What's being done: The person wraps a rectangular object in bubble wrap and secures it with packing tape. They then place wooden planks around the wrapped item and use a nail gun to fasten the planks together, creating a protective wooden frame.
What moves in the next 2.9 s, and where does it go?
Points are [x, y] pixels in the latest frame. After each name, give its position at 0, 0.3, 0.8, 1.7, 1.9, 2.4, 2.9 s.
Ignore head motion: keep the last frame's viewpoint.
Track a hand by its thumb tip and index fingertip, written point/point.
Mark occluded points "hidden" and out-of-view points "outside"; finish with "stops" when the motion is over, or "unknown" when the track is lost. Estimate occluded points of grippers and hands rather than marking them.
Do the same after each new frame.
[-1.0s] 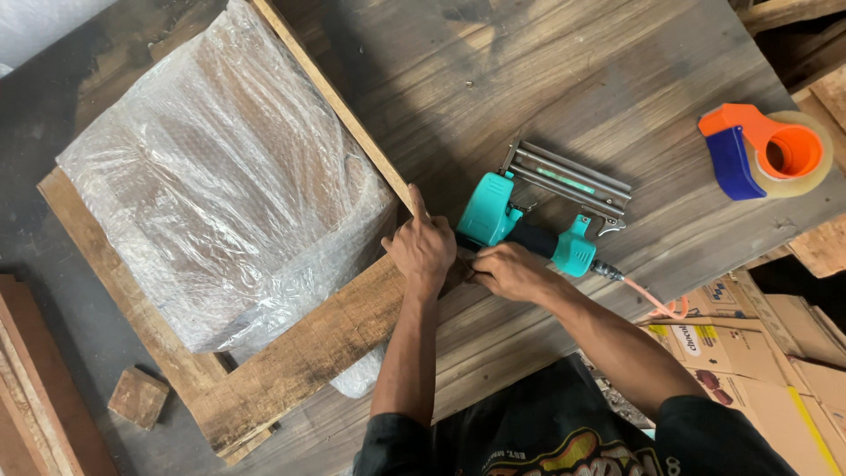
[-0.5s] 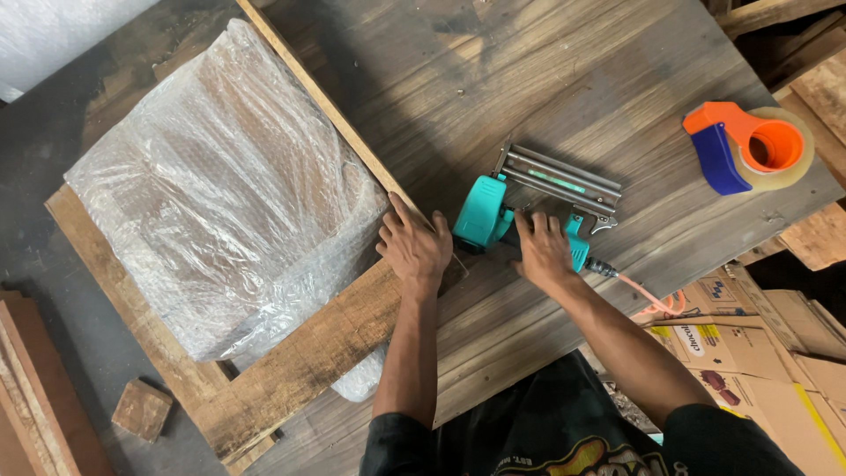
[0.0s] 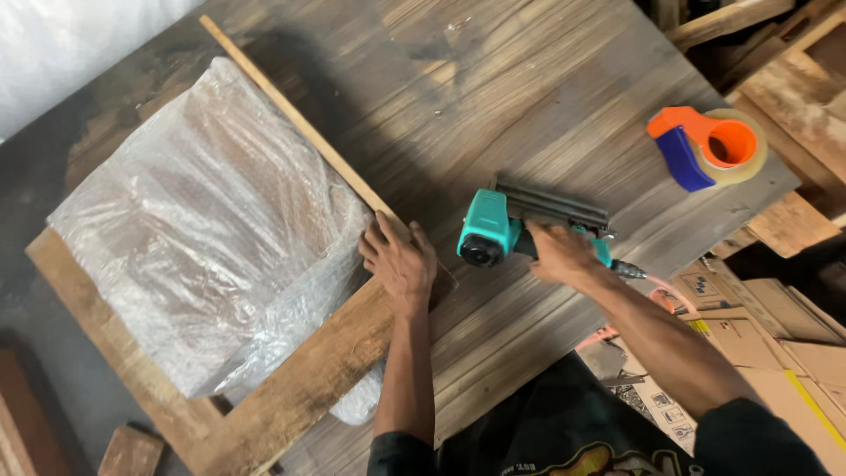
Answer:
teal pneumatic nail gun: [522, 230] [579, 247] [602, 223] [418, 186] [418, 181] [411, 180] [409, 187]
left hand: [415, 226]/[377, 212] [409, 231]/[375, 214] [378, 247]/[368, 231] [368, 255]/[362, 248] [368, 254]/[363, 247] [369, 250]/[363, 245] [369, 246]/[359, 243]
right hand: [529, 264]/[527, 222] [586, 281]/[588, 247] [672, 220]/[665, 187] [465, 179]/[464, 169] [468, 179]/[462, 165] [456, 183]/[449, 172] [456, 185]/[448, 174]

